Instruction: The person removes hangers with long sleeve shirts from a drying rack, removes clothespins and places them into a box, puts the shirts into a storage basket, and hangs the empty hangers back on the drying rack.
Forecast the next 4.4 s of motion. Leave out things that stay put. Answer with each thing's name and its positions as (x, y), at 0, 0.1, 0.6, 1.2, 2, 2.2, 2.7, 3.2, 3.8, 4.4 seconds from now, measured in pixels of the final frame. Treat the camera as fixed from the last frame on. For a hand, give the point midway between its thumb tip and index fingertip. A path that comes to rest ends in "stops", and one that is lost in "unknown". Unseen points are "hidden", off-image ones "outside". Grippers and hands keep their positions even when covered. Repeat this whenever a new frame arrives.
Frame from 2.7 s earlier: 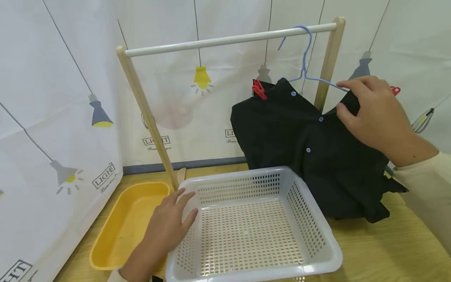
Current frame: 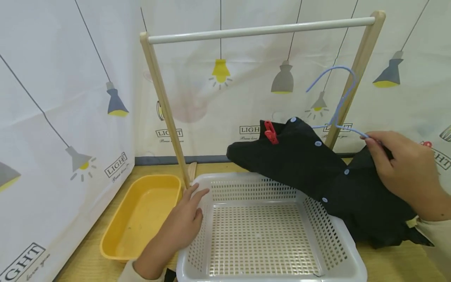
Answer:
black long sleeve shirt: (335, 179) (331, 181) (321, 193) (319, 188) (320, 192) (320, 192) (319, 192) (318, 192) (310, 178) (304, 167)
blue wire hanger: (334, 124) (328, 132) (305, 181) (289, 221) (283, 238) (284, 239) (283, 240) (284, 239) (287, 229) (288, 225)
red clothespin: (271, 133) (266, 142) (247, 185) (239, 205) (239, 220) (239, 221) (239, 222) (240, 220) (242, 206) (237, 202)
red clothespin: (426, 145) (419, 149) (390, 178) (368, 205) (359, 210) (358, 210) (358, 210) (358, 210) (365, 208) (375, 199)
left hand: (207, 195) (207, 195) (209, 193) (220, 178) (264, 159) (266, 158) (263, 167) (262, 159) (268, 141) (259, 112)
right hand: (360, 138) (356, 147) (338, 190) (321, 221) (314, 235) (314, 237) (315, 238) (314, 237) (315, 230) (322, 225)

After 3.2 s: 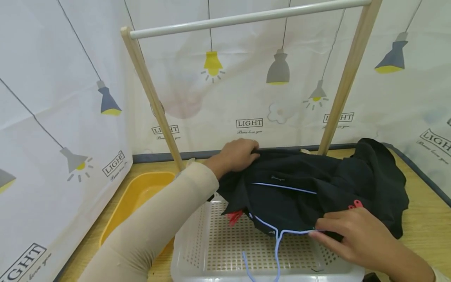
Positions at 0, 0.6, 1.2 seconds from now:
black long sleeve shirt: (316, 186) (306, 173) (297, 163)
blue wire hanger: (279, 235) (282, 226) (281, 222)
red clothespin: (235, 217) (237, 203) (230, 200)
red clothespin: (356, 205) (363, 203) (371, 194)
left hand: (259, 154) (263, 135) (251, 106)
right hand: (310, 233) (311, 226) (317, 221)

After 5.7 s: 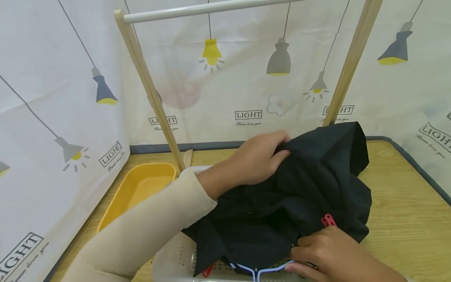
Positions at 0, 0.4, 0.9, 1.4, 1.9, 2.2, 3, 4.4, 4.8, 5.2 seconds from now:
black long sleeve shirt: (296, 199) (294, 205) (285, 210) (285, 215) (281, 213) (280, 213) (280, 211) (271, 218) stops
left hand: (289, 153) (280, 167) (270, 191) (266, 201) (298, 158) (312, 158) (286, 142) (247, 192) (257, 189) (249, 198)

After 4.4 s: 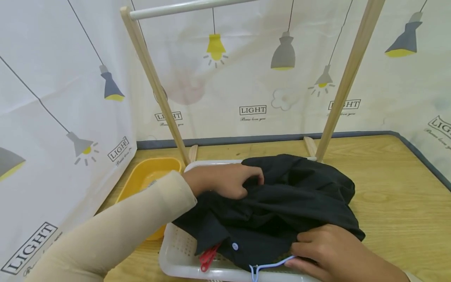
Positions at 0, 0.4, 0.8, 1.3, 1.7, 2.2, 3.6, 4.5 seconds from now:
black long sleeve shirt: (275, 211) (275, 211) (276, 210) (274, 210) (274, 209) (273, 206) (279, 186) (275, 194)
blue wire hanger: (255, 270) (255, 270) (255, 270) (255, 270) (255, 269) (261, 264) (283, 198) (263, 164)
red clothespin: (208, 258) (208, 258) (208, 257) (207, 258) (207, 257) (212, 254) (230, 200) (227, 178)
left hand: (252, 186) (261, 184) (253, 193) (244, 180) (216, 193) (205, 209) (216, 205) (212, 193)
right hand: (288, 259) (288, 259) (288, 258) (289, 258) (287, 257) (291, 251) (305, 197) (285, 193)

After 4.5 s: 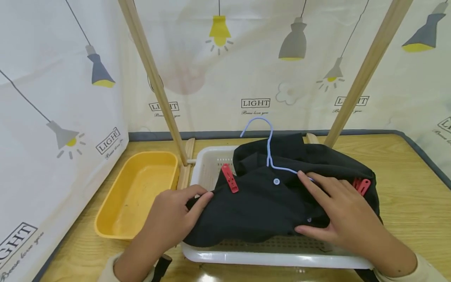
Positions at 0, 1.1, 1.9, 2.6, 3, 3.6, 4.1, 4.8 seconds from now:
blue wire hanger: (270, 164) (255, 175) stops
red clothespin: (230, 179) (222, 190) stops
red clothespin: (362, 186) (351, 189) stops
left hand: (213, 194) (227, 180) (217, 182) (222, 180) (222, 178) (220, 186) stops
right hand: (294, 197) (285, 210) stops

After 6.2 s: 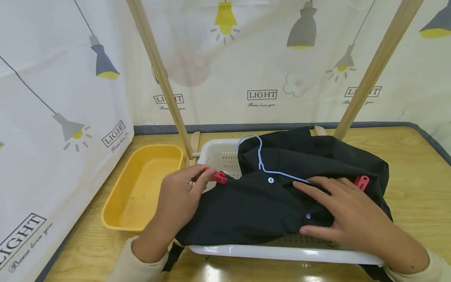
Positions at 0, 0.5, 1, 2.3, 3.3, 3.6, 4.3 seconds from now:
red clothespin: (217, 176) (190, 169) (161, 168) (153, 197) (157, 201) (158, 205) (158, 205)
left hand: (217, 170) (191, 163) (164, 164) (162, 194) (165, 201) (168, 186) (232, 183)

